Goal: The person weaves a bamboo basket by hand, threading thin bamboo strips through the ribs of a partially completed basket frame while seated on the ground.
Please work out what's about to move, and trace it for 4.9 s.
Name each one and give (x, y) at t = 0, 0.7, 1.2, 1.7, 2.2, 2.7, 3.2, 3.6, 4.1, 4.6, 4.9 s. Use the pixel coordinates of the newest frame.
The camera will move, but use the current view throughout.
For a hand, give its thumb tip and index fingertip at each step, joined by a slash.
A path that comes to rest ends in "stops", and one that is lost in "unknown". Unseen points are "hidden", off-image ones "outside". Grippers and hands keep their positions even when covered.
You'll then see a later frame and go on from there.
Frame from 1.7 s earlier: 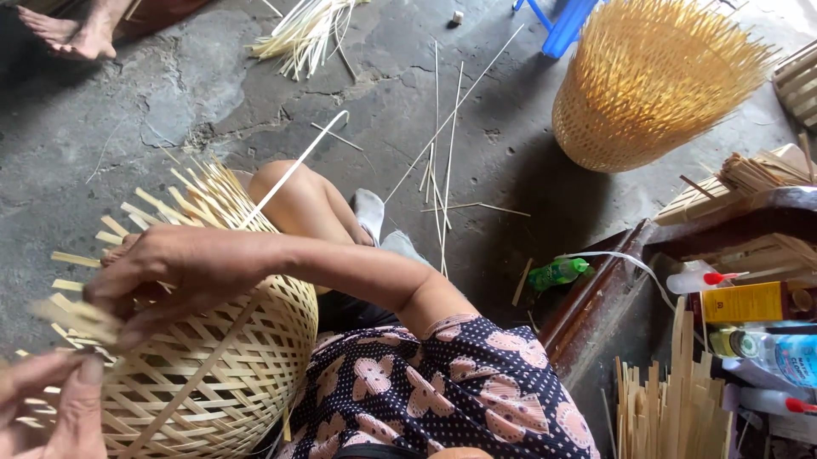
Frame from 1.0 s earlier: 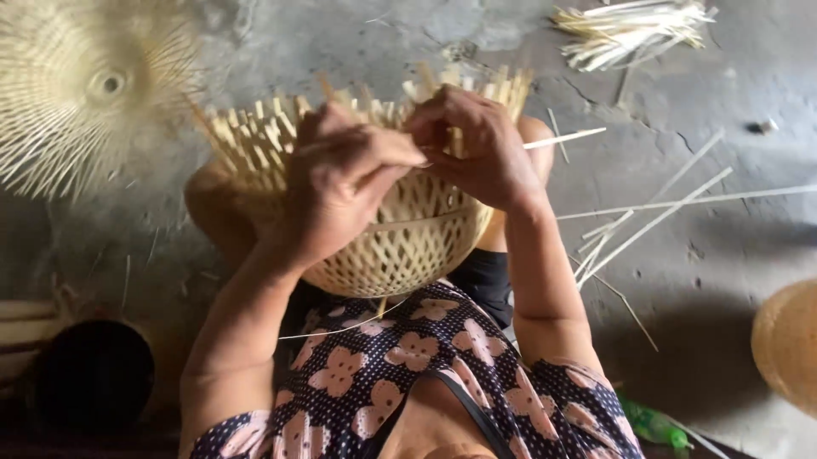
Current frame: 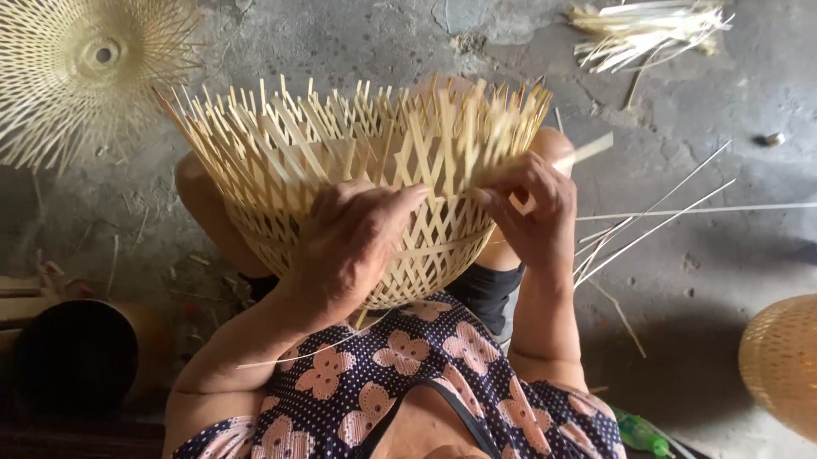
partially woven bamboo basket: (357, 191) (356, 183) (399, 184) (434, 186) (414, 184) (414, 186) (419, 187) (400, 195) (363, 187) (365, 183) (386, 189)
long thin bamboo weaving strip: (572, 157) (560, 179) (638, 221) (622, 255) (595, 258) (598, 182) (618, 173) (603, 147) (576, 127) (577, 120) (579, 142)
left hand: (407, 216)/(412, 192) (438, 203)/(451, 171) (442, 201)/(449, 185) (424, 199)/(428, 201) (418, 199)/(412, 197) (428, 183)/(425, 173) (414, 189)/(411, 183) (459, 182)/(452, 180) (445, 169)/(433, 170) (455, 159)/(438, 151) (450, 175)/(410, 161)
right hand: (474, 189)/(490, 182) (510, 181)/(524, 160) (462, 173)/(473, 135) (466, 193)/(492, 149) (455, 192)/(449, 178) (461, 203)/(466, 185) (454, 204)/(472, 186) (487, 175)/(488, 163) (478, 168)/(490, 163) (477, 168)/(490, 163) (478, 176)/(488, 160)

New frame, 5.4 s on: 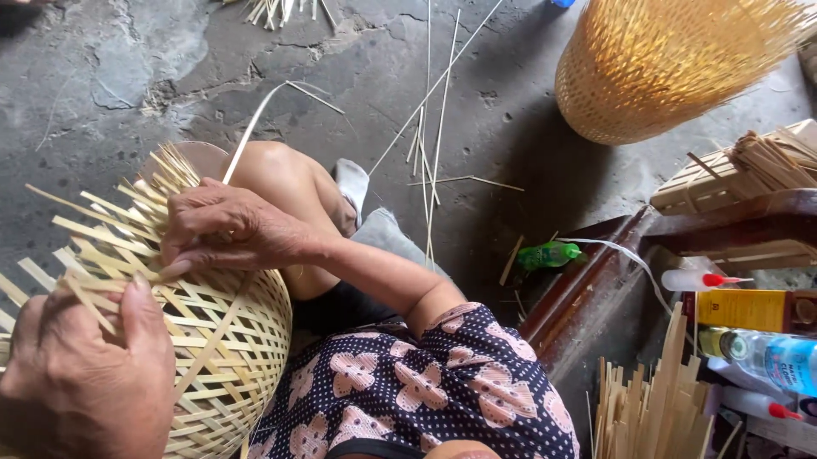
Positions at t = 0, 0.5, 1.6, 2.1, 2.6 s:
partially woven bamboo basket: (147, 325) (141, 328) (89, 373) (78, 370) (137, 345)
long thin bamboo weaving strip: (248, 134) (237, 130) (217, 161) (238, 167) (210, 182)
left hand: (139, 300)/(113, 312) (135, 304)/(113, 329) outside (143, 386)/(125, 387) outside
right hand: (183, 279)/(169, 266) (182, 288)/(174, 268) (209, 310)/(205, 291) (192, 332)/(185, 321) (217, 282)/(207, 280)

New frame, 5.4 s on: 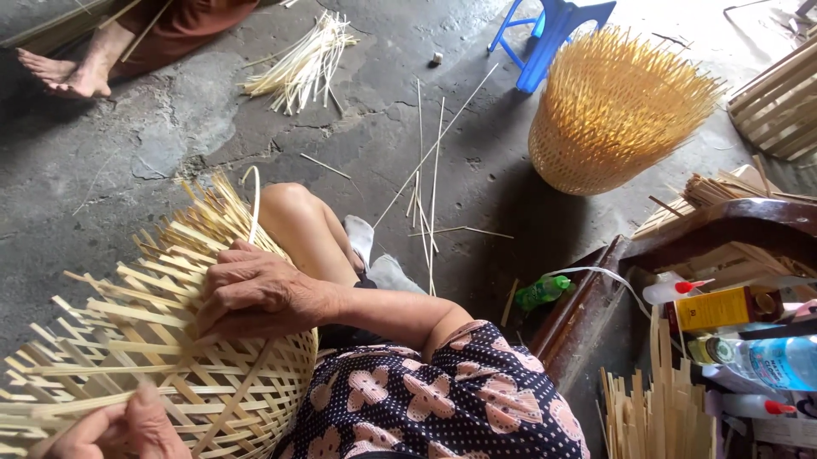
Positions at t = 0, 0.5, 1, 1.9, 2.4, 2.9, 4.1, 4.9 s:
partially woven bamboo basket: (172, 338) (167, 350) (168, 345) (151, 358) (170, 363) (176, 364) (178, 341) (175, 344)
long thin bamboo weaving strip: (257, 204) (258, 213) (248, 207) (248, 209) (261, 213) (260, 225) (257, 213) (251, 208)
right hand: (215, 347)/(200, 334) (215, 355)/(200, 340) (219, 346)/(199, 339) (221, 346)/(205, 332) (223, 343)/(217, 328) (234, 333)/(229, 316) (232, 345)/(235, 318) (229, 331)/(233, 307)

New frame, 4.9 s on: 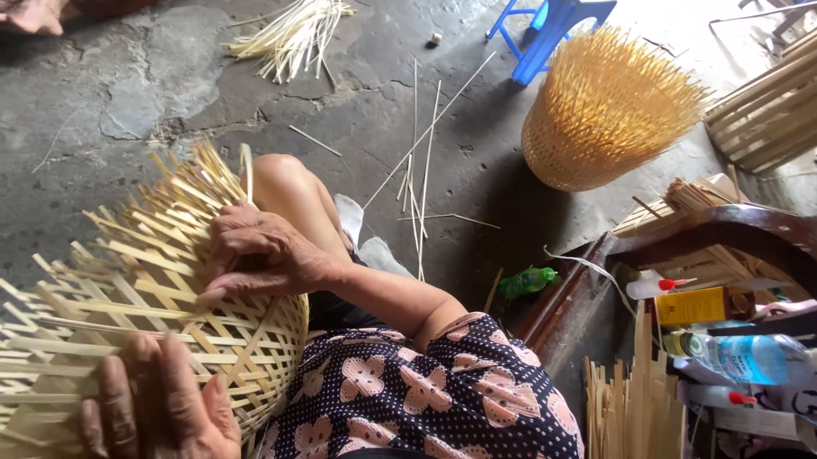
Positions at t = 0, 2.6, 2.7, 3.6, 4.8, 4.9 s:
partially woven bamboo basket: (153, 319) (134, 321) (131, 326) (74, 362) (162, 354) (156, 358)
right hand: (218, 306)/(222, 281) (204, 299)/(206, 275) (203, 301)/(206, 277) (193, 261)/(214, 246) (229, 272)/(265, 256) (222, 276)/(260, 259)

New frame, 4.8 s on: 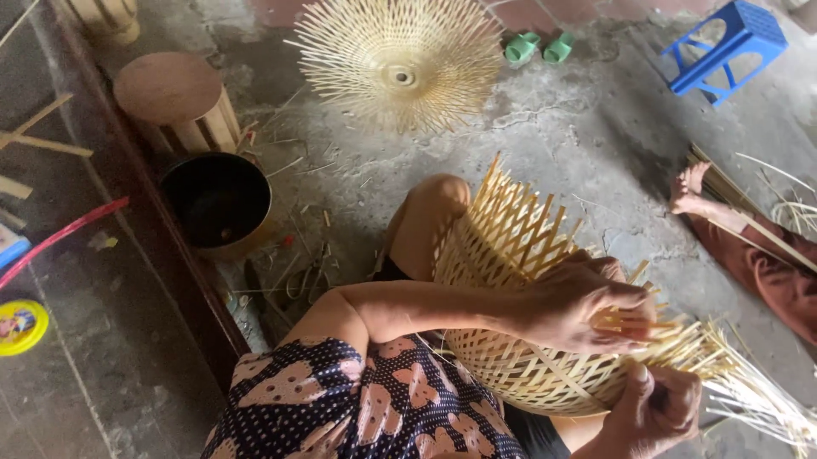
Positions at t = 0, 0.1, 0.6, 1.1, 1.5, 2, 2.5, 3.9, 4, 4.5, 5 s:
partially woven bamboo basket: (549, 306) (550, 305) (551, 302) (548, 296) (553, 268) (570, 275) (573, 272) (560, 273) (555, 271) (563, 268) (563, 271)
long thin bamboo weaving strip: hidden hidden hidden hidden hidden hidden (686, 360) outside outside (785, 424) (698, 340)
left hand: (629, 350)/(645, 323) (634, 352)/(649, 336) (639, 331)/(662, 307) (643, 340)/(654, 326) (628, 306)/(655, 276) (628, 308)/(675, 288) (580, 320)/(620, 306) (602, 343)/(599, 329) (604, 342)/(596, 327) (590, 327)/(603, 316) (616, 321)/(609, 310)
right hand: (632, 360)/(637, 382) (632, 358)/(636, 379) (634, 356)/(636, 376) (633, 350)/(637, 365) (601, 319)/(620, 326) (606, 322)/(619, 333) (626, 358)/(641, 365) (604, 333)/(614, 335) (607, 340)/(616, 345) (626, 348)/(638, 340) (615, 329)/(627, 337)

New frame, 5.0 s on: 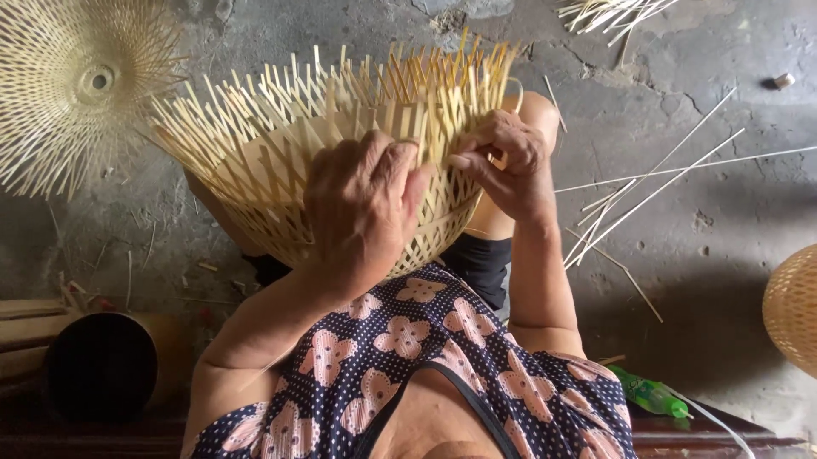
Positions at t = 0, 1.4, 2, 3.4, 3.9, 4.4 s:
partially woven bamboo basket: (347, 163) (351, 175) (348, 178) (368, 156) (439, 135) (417, 139)
long thin bamboo weaving strip: (518, 97) hidden hidden (549, 123) (594, 101) (583, 106)
left hand: (429, 162)/(408, 164) (329, 226)/(313, 210) (394, 193)/(403, 175) (229, 193)/(214, 180) unknown
right hand: (447, 160)/(466, 154) (456, 163)/(470, 157) (460, 167)/(472, 161) (453, 199)/(463, 183) (442, 195)/(445, 171) (439, 198)/(441, 175)

